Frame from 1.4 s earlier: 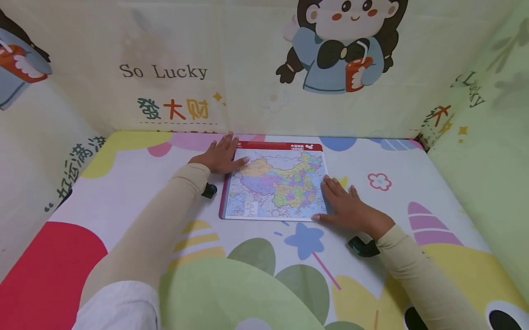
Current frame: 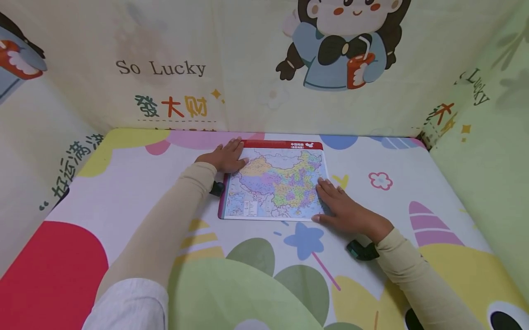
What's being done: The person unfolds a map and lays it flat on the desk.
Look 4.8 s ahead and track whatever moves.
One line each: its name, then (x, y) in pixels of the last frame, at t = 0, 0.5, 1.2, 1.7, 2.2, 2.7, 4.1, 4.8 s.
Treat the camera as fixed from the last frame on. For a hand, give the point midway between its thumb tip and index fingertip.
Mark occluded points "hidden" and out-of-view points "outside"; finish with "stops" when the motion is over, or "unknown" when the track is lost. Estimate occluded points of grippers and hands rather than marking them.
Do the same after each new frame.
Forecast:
folding map of China with red border: (275, 180) (277, 180) (278, 181) (279, 185) (280, 186) (280, 187) stops
left hand: (244, 152) (243, 152) (241, 157) (239, 166) (237, 170) unknown

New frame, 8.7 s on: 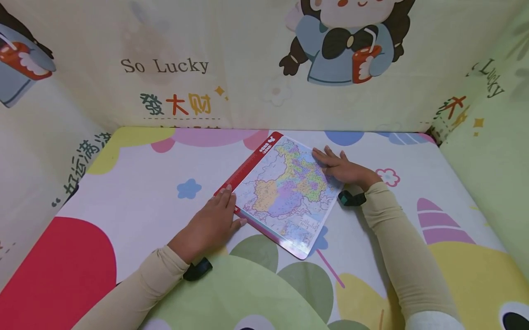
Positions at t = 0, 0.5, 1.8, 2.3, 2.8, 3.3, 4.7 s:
left hand: (237, 212) (237, 214) (238, 190) (240, 193) (241, 199) (242, 200) (243, 206)
right hand: (319, 160) (320, 158) (338, 168) (338, 170) (336, 173) (335, 174) (332, 170)

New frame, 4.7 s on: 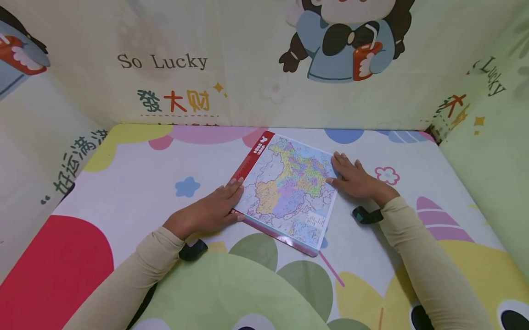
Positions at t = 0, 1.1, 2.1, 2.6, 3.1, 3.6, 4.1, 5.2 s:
left hand: (242, 205) (243, 209) (245, 218) (245, 221) (246, 222) (247, 223) (248, 223) (240, 199)
right hand: (332, 168) (327, 161) (322, 156) (319, 154) (317, 153) (316, 152) (315, 152) (295, 184)

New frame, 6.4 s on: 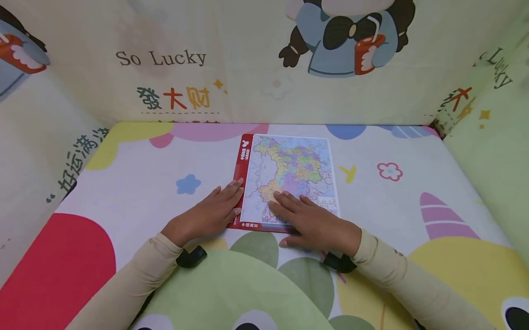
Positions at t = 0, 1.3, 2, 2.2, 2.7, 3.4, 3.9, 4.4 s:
right hand: (275, 224) (276, 221) (278, 222) (279, 221) (281, 216) (282, 214) (286, 214) (293, 211)

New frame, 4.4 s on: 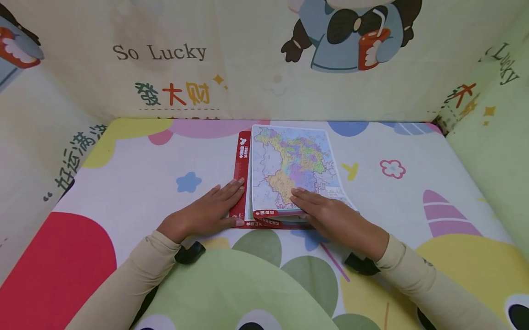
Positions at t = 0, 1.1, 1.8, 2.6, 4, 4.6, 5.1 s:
right hand: (297, 210) (310, 210) (329, 202) (353, 200) (384, 205) (401, 204) (409, 206)

